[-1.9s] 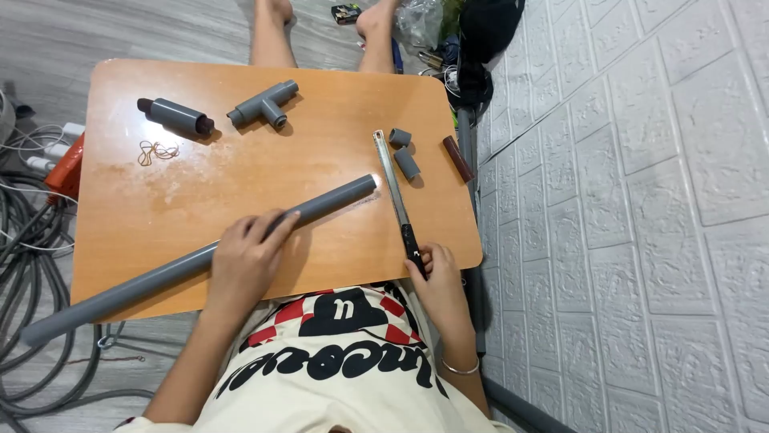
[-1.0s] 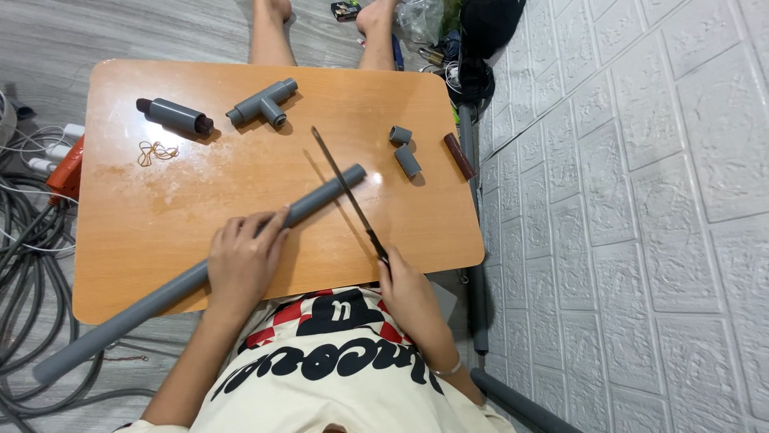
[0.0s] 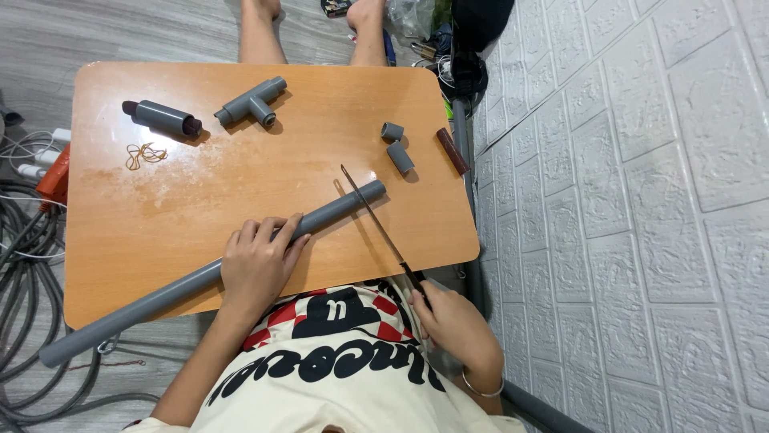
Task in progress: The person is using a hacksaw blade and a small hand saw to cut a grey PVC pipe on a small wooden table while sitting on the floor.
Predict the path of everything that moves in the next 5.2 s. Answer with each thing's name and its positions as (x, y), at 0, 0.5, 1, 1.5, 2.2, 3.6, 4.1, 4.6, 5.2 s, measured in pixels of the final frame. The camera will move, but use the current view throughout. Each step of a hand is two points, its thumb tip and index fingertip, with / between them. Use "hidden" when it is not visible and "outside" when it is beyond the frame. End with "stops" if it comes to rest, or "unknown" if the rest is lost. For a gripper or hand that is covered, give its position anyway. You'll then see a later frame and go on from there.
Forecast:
small black-handled hand saw: (389, 243) (358, 201) (394, 244) (361, 198) (431, 253) (440, 236) (417, 183) (405, 179) (423, 243)
left hand: (305, 234)/(292, 213) (290, 227)/(279, 208) (293, 227)/(280, 209) (307, 235)/(301, 219) (306, 238)/(297, 216) (306, 233)/(301, 218) stops
right hand: (415, 295)/(417, 313) (382, 243)/(379, 262) (421, 294)/(408, 283) (382, 247)/(379, 235) (472, 310)/(469, 273) (506, 229)/(447, 246) (454, 119)/(422, 176) (432, 116)/(406, 172) (477, 264)/(436, 242)

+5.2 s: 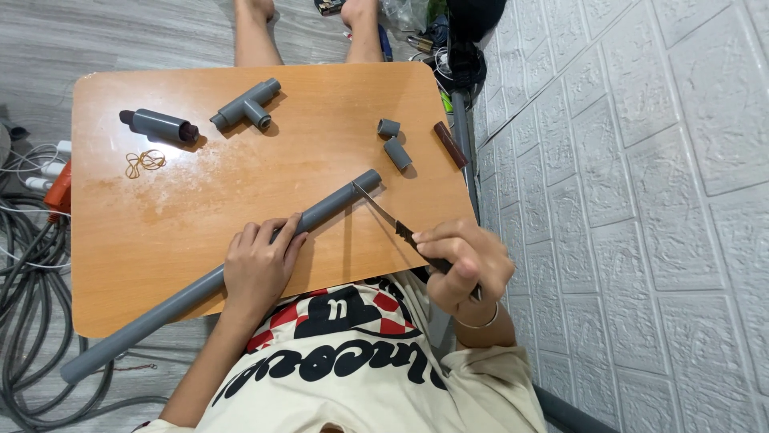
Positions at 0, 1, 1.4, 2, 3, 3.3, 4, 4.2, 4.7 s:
small black-handled hand saw: (412, 238) (427, 223) (410, 206) (411, 202) (400, 210) (412, 206) (412, 202) (419, 201) (404, 203)
left hand: (304, 232)/(297, 216) (290, 227)/(282, 211) (281, 225)/(271, 208) (286, 225)/(272, 206) (277, 220)/(267, 205) (282, 220)/(273, 204) (280, 219)/(272, 202) (284, 221)/(276, 204) (278, 219)/(270, 200)
right hand: (468, 258)/(424, 237) (529, 262)/(480, 254) (510, 241)/(467, 234) (500, 223)/(469, 224) (490, 258)/(447, 232) (507, 239)/(465, 222) (495, 224)/(464, 217) (500, 218)/(473, 214) (483, 227)/(453, 223)

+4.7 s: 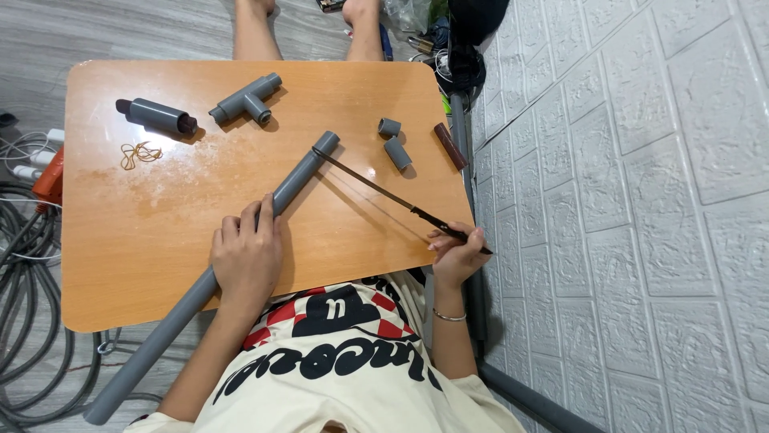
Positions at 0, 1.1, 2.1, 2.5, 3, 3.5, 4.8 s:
small black-handled hand saw: (402, 203) (426, 192) (379, 193) (370, 199) (361, 196) (360, 196) (371, 202)
left hand: (276, 215)/(269, 196) (280, 217)/(277, 197) (288, 219)/(287, 199) (288, 219)/(287, 198) (287, 219)/(283, 198) (292, 222)/(285, 204) (291, 220)/(285, 204)
right hand: (481, 229)/(452, 225) (485, 199)/(463, 194) (410, 235)/(405, 214) (409, 243)/(396, 228) (390, 241)/(385, 225) (390, 240)/(385, 223) (425, 244)/(400, 230)

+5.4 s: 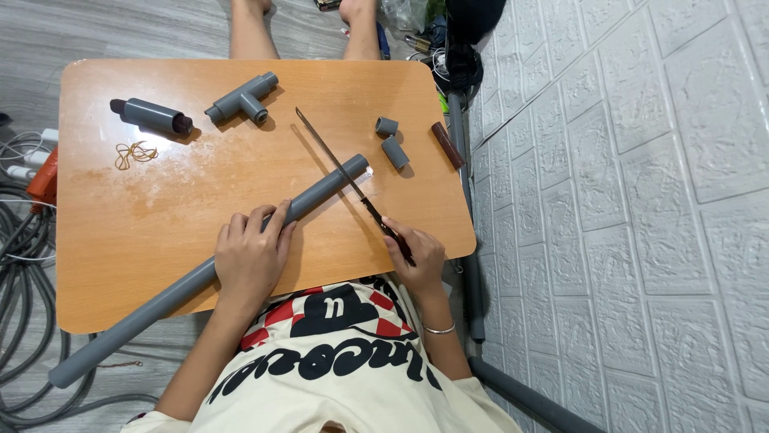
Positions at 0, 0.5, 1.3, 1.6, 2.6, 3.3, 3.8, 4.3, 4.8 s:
long grey PVC pipe: (208, 271) (208, 271) (209, 270) (208, 270) (200, 241) (199, 236) (199, 233) (199, 240) (202, 239)
small black-handled hand saw: (357, 190) (357, 189) (367, 201) (376, 203) (357, 185) (354, 177) (375, 215) (348, 166) (350, 166)
left hand: (291, 222)/(286, 204) (291, 221)/(286, 205) (291, 221)/(288, 204) (293, 222)/(289, 204) (328, 180)/(320, 157) (332, 183)/(323, 160) stops
right hand: (387, 234)/(382, 217) (387, 234)/(384, 218) (410, 246)/(396, 232) (459, 256)/(423, 243) (381, 240)/(379, 214) (371, 215)/(376, 220) (393, 254)/(399, 268) (365, 201)/(367, 215) (373, 198)/(368, 219)

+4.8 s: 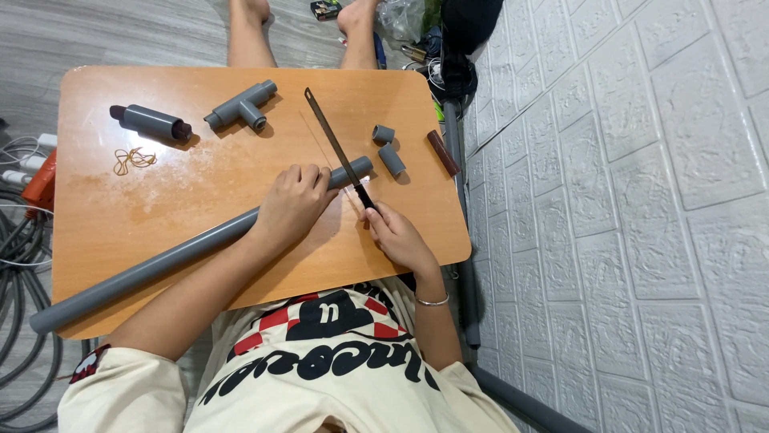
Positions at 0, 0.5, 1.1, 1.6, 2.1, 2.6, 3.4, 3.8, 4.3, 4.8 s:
small black-handled hand saw: (350, 172) (351, 177) (364, 201) (364, 201) (362, 198) (354, 191) (348, 172) (360, 204) (349, 175) (360, 206)
right hand: (372, 203)/(367, 224) (374, 206)/(366, 224) (350, 250)/(355, 224) (371, 403)/(376, 392) (384, 249)/(400, 237) (369, 234)/(377, 240) (360, 217)/(371, 223) (369, 245)/(381, 255) (359, 219)/(369, 235) (369, 243)/(381, 268)

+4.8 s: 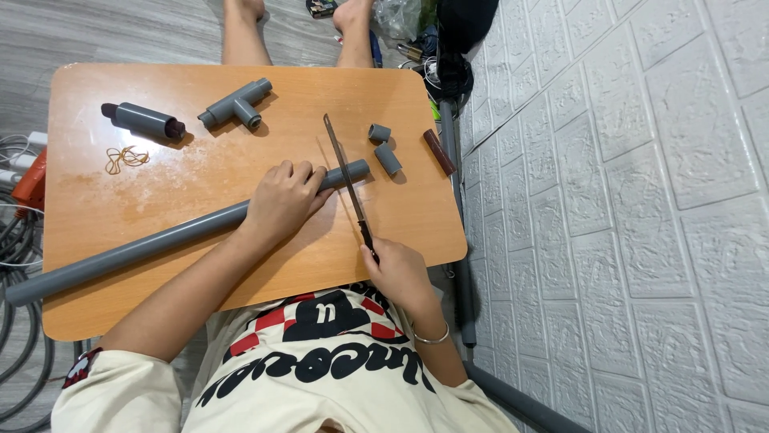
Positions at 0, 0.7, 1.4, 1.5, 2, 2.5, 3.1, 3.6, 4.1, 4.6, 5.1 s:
long grey PVC pipe: (187, 232) (186, 233) (189, 234) (188, 233) (190, 231) (171, 235) (170, 234) (186, 244) (169, 226) (179, 235) (187, 244)
small black-handled hand saw: (356, 204) (350, 187) (356, 193) (357, 193) (357, 194) (354, 205) stops
left hand: (327, 187)/(320, 169) (328, 189)/(320, 169) (329, 189)/(320, 170) (329, 187)/(320, 168) (328, 186)/(321, 166) (306, 174)/(296, 152) (298, 165)/(285, 148) (323, 190)/(316, 169) (304, 165)/(291, 145) (313, 180)/(306, 159) (322, 189)/(317, 169)
right hand: (365, 241)/(376, 267) (359, 220)/(373, 247) (371, 227)/(366, 244) (370, 226)/(365, 239) (371, 227)/(367, 241) (371, 230)/(378, 251) (367, 227)/(374, 251) stops

